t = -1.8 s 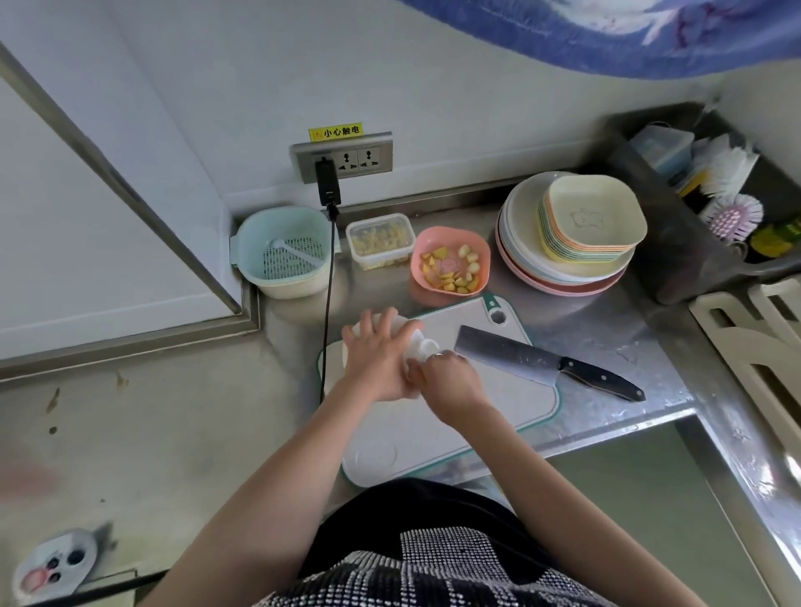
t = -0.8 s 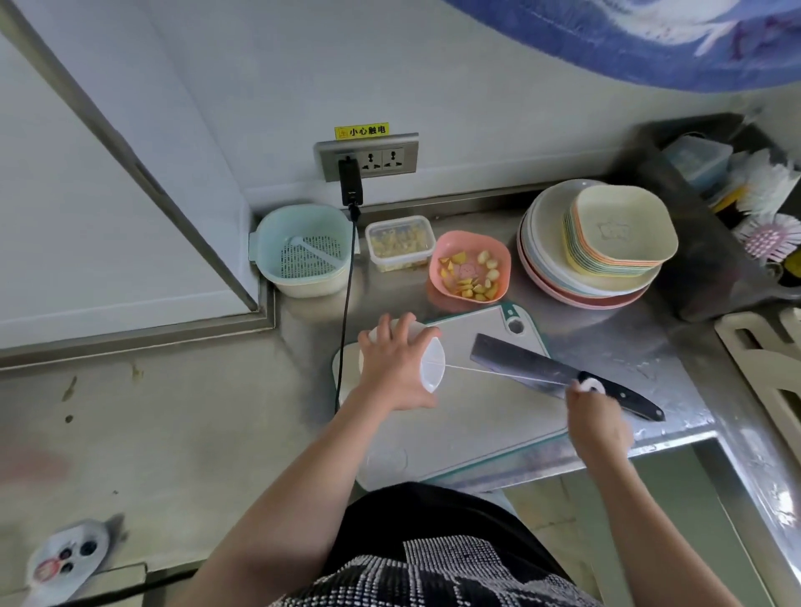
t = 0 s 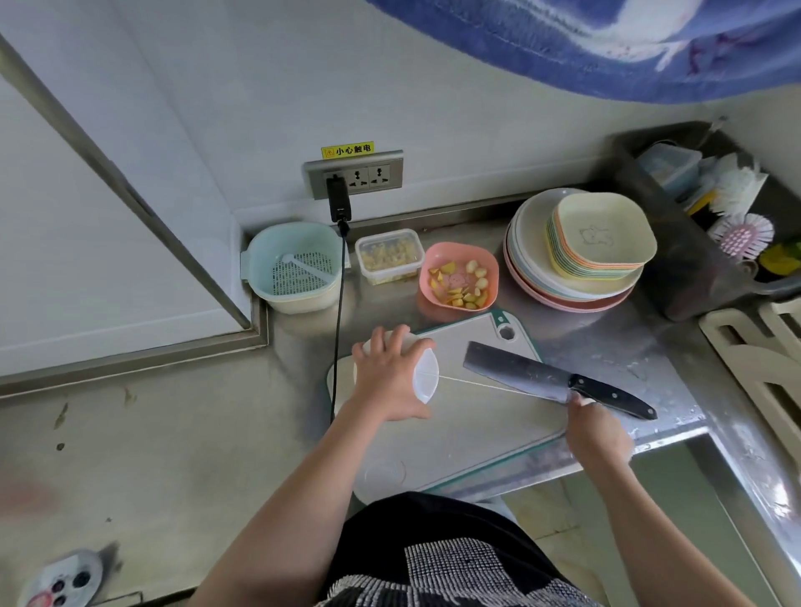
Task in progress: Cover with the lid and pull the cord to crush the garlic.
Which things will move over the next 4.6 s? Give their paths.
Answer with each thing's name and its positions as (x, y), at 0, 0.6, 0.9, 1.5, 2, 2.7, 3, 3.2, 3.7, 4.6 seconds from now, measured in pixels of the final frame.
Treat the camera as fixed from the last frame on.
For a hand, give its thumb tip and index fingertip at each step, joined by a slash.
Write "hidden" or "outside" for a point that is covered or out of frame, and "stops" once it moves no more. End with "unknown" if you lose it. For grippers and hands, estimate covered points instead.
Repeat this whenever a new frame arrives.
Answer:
right hand: (582, 389)/(584, 418) (534, 366)/(542, 397) (439, 367)/(450, 379) (484, 358)/(487, 367) (555, 366)/(557, 397) (539, 370)/(543, 395) (483, 358)/(486, 378) (438, 363)/(454, 388) (582, 386)/(578, 418) (568, 389)/(577, 422)

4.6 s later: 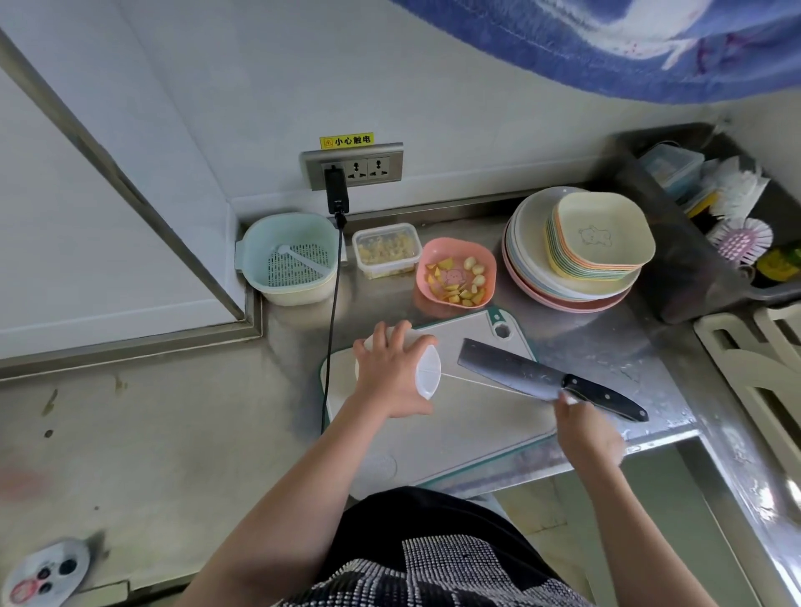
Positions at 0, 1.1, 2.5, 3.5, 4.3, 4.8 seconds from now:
right hand: (562, 389)/(569, 422) (549, 384)/(558, 417) (479, 373)/(493, 395) (564, 384)/(572, 413) (514, 362)/(528, 385) (540, 346)/(549, 373)

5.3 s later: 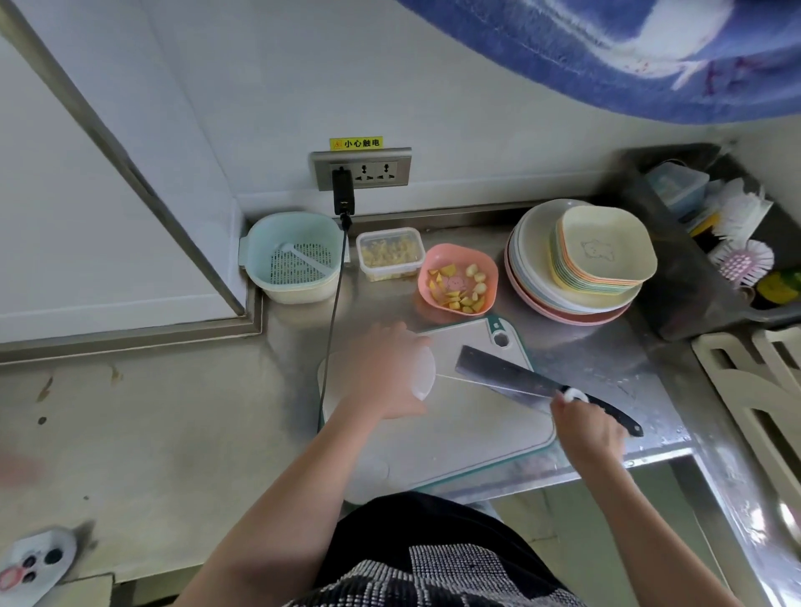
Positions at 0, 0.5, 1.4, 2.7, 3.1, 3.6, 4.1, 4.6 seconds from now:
right hand: (561, 386)/(573, 408) (454, 367)/(469, 381) (433, 364)/(452, 385) (567, 395)/(576, 425) (488, 371)/(495, 392) (545, 395)/(554, 423) (427, 363)/(446, 380) (535, 376)/(537, 417)

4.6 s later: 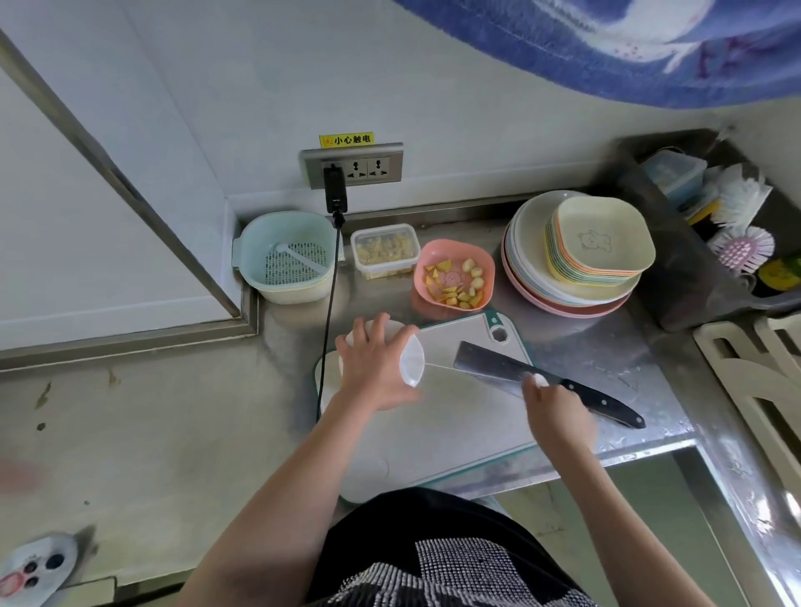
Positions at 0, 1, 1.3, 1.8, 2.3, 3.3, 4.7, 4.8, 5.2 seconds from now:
white pull-cord garlic chopper: (383, 358) (425, 291) (420, 331) (437, 312) (410, 363) (410, 356) (413, 360) (413, 360) (418, 363)
left hand: (414, 393)/(413, 329) (441, 329)/(400, 257) (435, 317)/(416, 294) (454, 332)/(426, 263) (416, 351)/(416, 311) (414, 402)/(448, 341) (423, 407)/(450, 345) (422, 406)/(451, 345) (423, 409)/(456, 349)
right hand: (534, 370)/(537, 412) (469, 346)/(480, 350) (471, 326)/(481, 346) (452, 358)/(463, 367) (418, 405)/(444, 409) (533, 395)/(541, 424) (448, 372)/(464, 386) (450, 372)/(467, 384) (455, 379)/(474, 402)

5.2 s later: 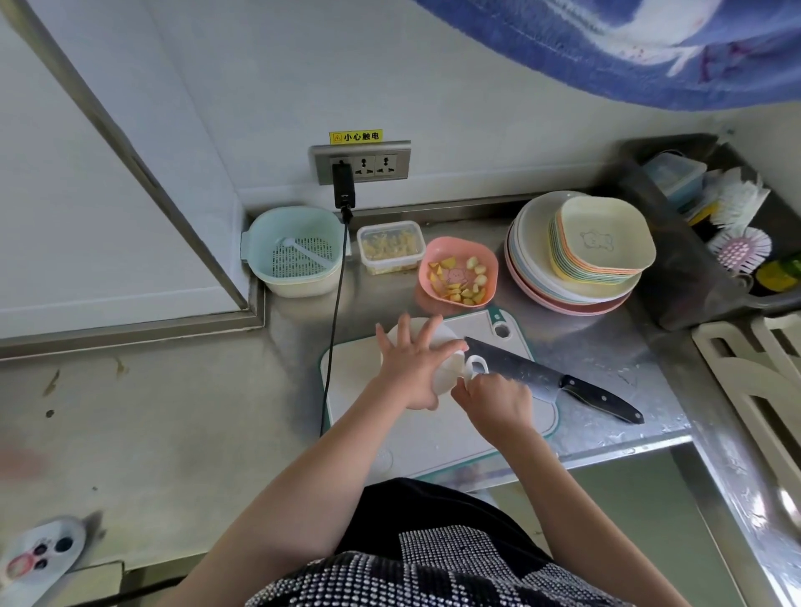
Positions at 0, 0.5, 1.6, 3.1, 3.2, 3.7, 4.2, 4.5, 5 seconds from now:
right hand: (459, 372)/(477, 395) (560, 412)/(564, 419) (516, 396)/(520, 415) (542, 415)/(546, 438) (551, 418)/(553, 440) (463, 371)/(474, 381) (560, 415)/(563, 435) (444, 362)/(456, 377) (559, 418)/(559, 438)

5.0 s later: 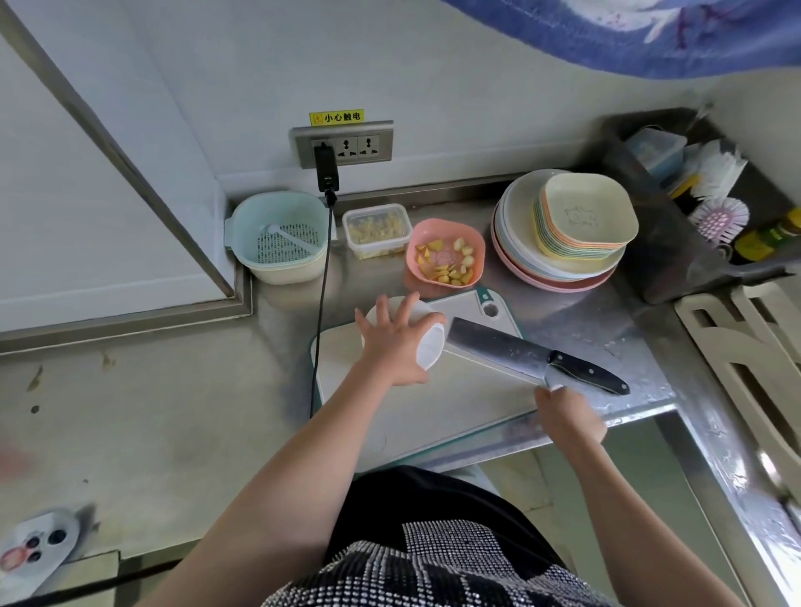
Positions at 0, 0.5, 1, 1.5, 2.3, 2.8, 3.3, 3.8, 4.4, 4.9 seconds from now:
right hand: (548, 391)/(548, 411) (466, 354)/(478, 371) (512, 371)/(515, 392) (461, 354)/(476, 367) (469, 355)/(481, 368) (432, 352)/(436, 361) (538, 363)/(545, 385) (459, 349)/(476, 364) (406, 338)/(437, 358) (546, 364)/(556, 392)

